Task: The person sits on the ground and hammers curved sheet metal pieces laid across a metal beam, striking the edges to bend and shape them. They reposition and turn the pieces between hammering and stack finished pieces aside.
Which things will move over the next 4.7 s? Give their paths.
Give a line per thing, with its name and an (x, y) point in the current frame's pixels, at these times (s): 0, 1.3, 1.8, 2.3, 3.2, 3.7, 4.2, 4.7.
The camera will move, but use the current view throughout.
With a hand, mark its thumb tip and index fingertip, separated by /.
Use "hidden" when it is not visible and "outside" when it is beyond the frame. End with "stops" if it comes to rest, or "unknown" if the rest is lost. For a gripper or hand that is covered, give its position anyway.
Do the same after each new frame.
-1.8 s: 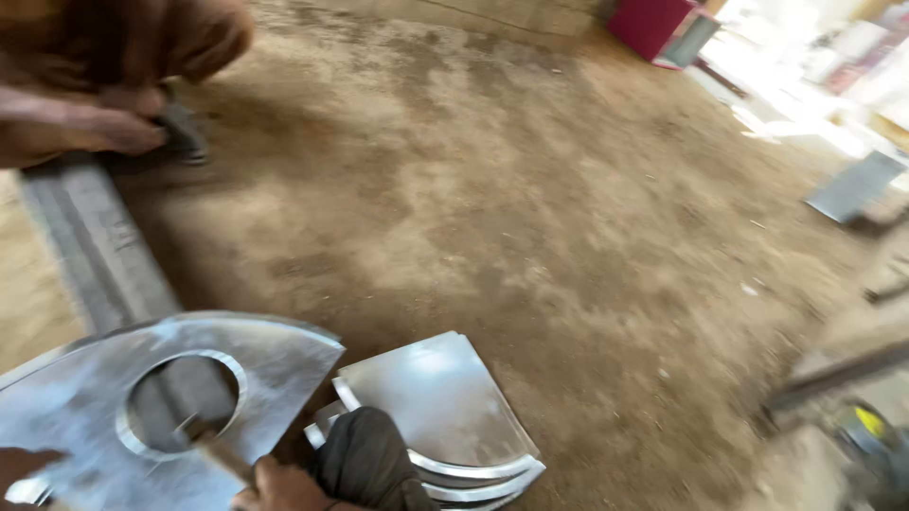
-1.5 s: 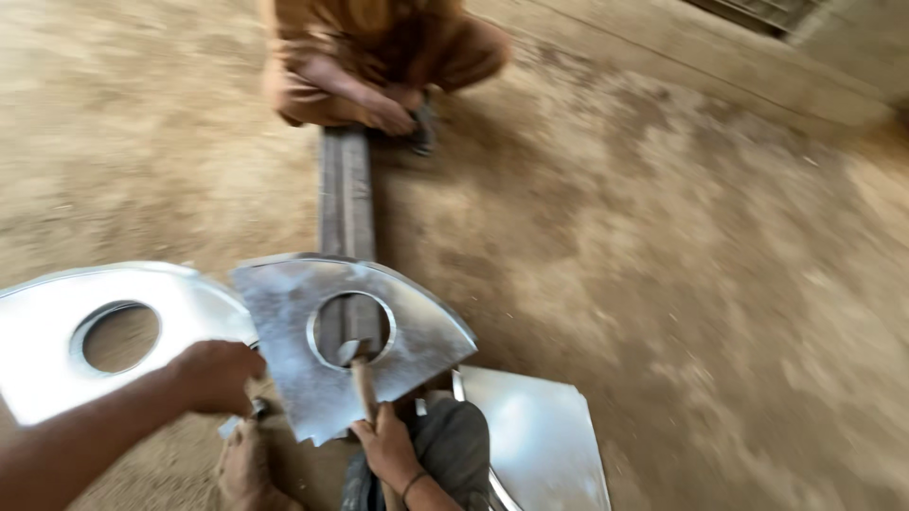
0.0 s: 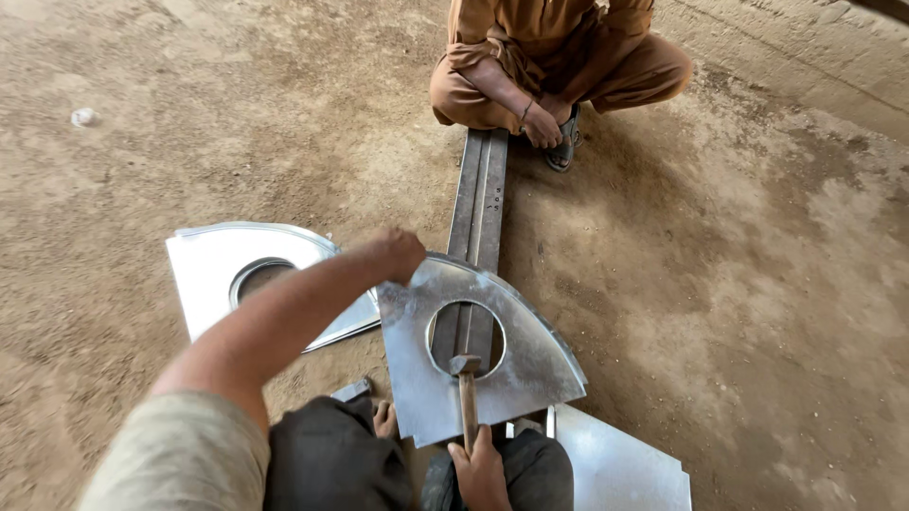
wooden-handled hammer: (467, 402) (504, 413) (467, 418) (445, 427) (499, 403) (457, 412) (452, 373) (449, 372)
left hand: (406, 287)/(412, 265) (415, 339)/(424, 275) (414, 343)/(414, 279) (413, 353)/(409, 290) (409, 364)/(395, 303) (405, 362)/(385, 304) (404, 333)/(374, 284) (400, 317)/(374, 288)
right hand: (452, 444)/(476, 431) (485, 443)/(483, 448) (480, 443)/(479, 451) (461, 461)/(461, 479) (488, 432)/(480, 451) (457, 437)/(453, 455) (451, 396)/(461, 414) (450, 396)/(456, 415)

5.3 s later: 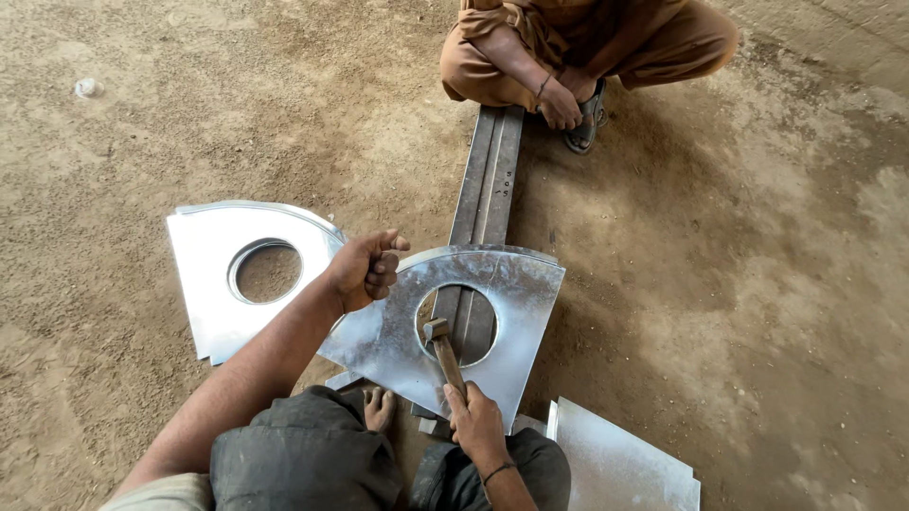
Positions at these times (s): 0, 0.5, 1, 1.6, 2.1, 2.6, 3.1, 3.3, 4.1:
wooden-handled hammer: (447, 363) (445, 362) (460, 366) (507, 388) (467, 390) (460, 389) stops
curved sheet metal piece with round hole: (456, 331) (456, 331) (461, 334) (466, 339) stops
left hand: (394, 234)/(404, 247) (418, 284)/(415, 239) (406, 340)/(400, 283) (411, 349)/(402, 294) (416, 367)/(403, 307) stops
right hand: (446, 387)/(451, 405) (444, 386)/(447, 404) (460, 395)/(458, 413) (485, 413)/(478, 426) (471, 416)/(470, 436) (452, 415)/(454, 436) (446, 413)/(446, 432) (445, 410)/(443, 425) (447, 409)/(447, 425)

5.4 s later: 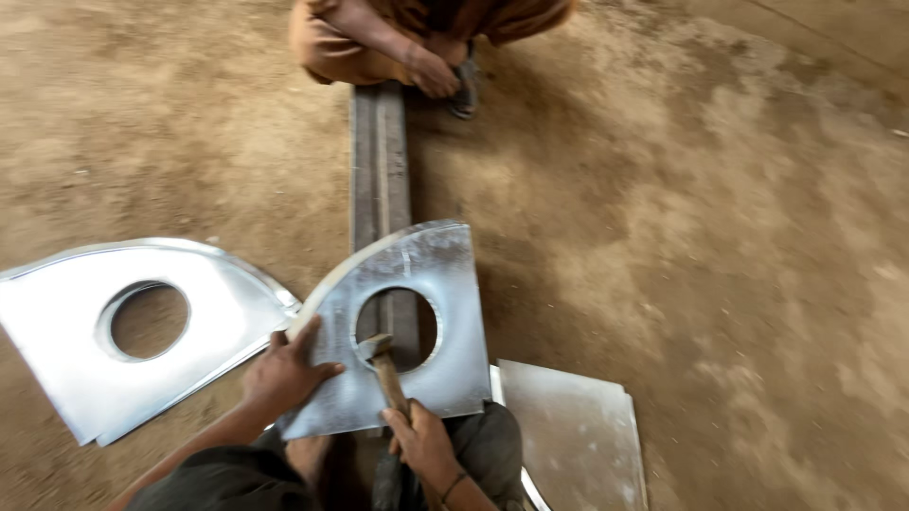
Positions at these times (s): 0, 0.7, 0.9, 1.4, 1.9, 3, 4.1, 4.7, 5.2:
left hand: (344, 370)/(315, 315) (340, 345)/(313, 293) (348, 369)/(343, 327) (347, 371)/(342, 329) (342, 360)/(337, 309) (343, 360)/(327, 310) (340, 369)/(325, 320) (338, 369)/(324, 323) (304, 278)/(305, 222)
right hand: (387, 411)/(391, 424) (398, 403)/(400, 413) (398, 400)/(400, 413) (398, 401)/(399, 414) (400, 403)/(403, 416) (399, 403)/(401, 413) stops

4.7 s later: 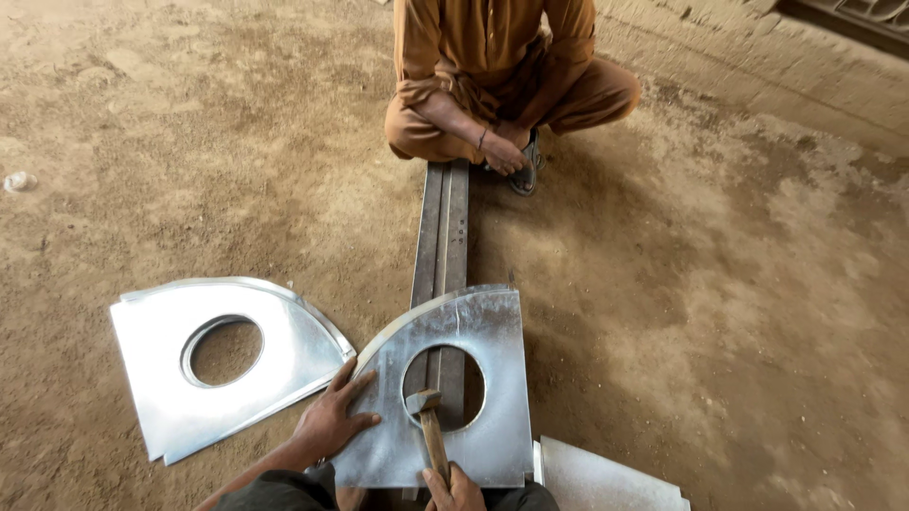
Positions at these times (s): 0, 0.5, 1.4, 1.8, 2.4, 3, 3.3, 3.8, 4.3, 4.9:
left hand: (378, 423)/(371, 374) (368, 328)/(374, 277) (386, 331)/(396, 296) (401, 387)/(401, 358) (359, 347)/(351, 334) (373, 405)/(370, 397) (376, 406)/(372, 396) (390, 364)/(379, 330) (384, 434)/(387, 388) (384, 437)/(384, 391)

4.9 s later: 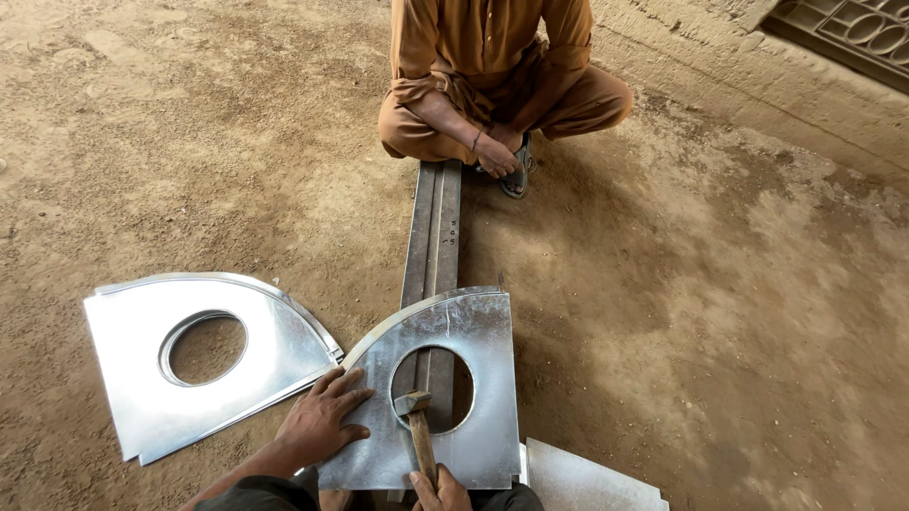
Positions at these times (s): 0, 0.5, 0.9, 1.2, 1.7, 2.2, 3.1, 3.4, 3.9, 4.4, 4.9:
wooden-handled hammer: (422, 439) (422, 438) (422, 437) (418, 437) (416, 436) (417, 439) (421, 441) (426, 448) (430, 458) (455, 428) (446, 434)
left hand: (369, 438)/(371, 391) (361, 371)/(340, 341) (367, 401)/(364, 380) (366, 397)/(374, 374) (363, 402)/(366, 358) (354, 414)/(351, 372) (363, 381)/(352, 325) (363, 426)/(367, 374) (369, 433)/(371, 376) (374, 441)/(372, 382) (374, 444)/(369, 385)
right hand: (415, 471)/(419, 482) (414, 468)/(424, 478) (417, 466)/(421, 471) (411, 469)/(416, 480) (409, 474)/(417, 478) (410, 472)/(417, 483) (416, 471)/(420, 484) (419, 479)/(422, 494) (442, 493)/(441, 509) (452, 467)/(446, 489) (439, 463)/(437, 477)

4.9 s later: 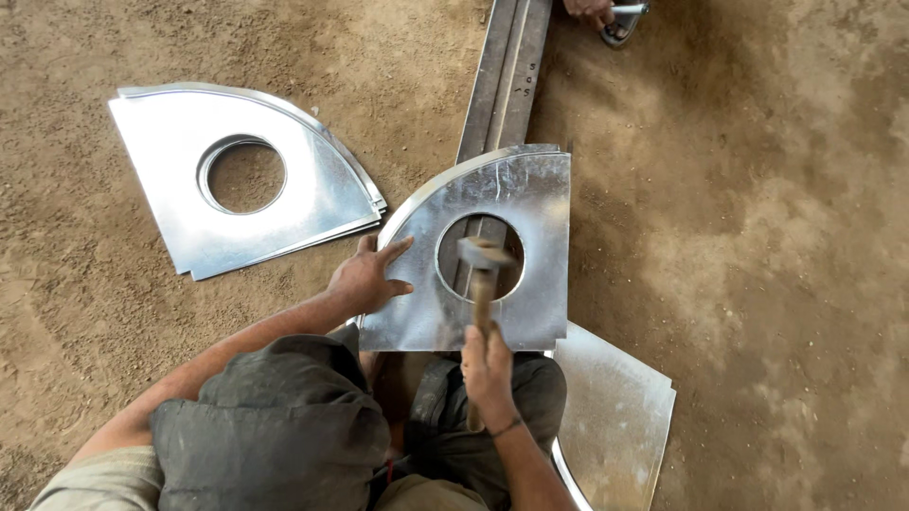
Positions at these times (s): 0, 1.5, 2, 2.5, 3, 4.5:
wooden-handled hammer: (481, 298) (463, 304) (452, 319) stops
right hand: (472, 323)/(466, 334) (464, 335)/(472, 352) (451, 354)/(459, 360) (444, 349)/(454, 360) stops

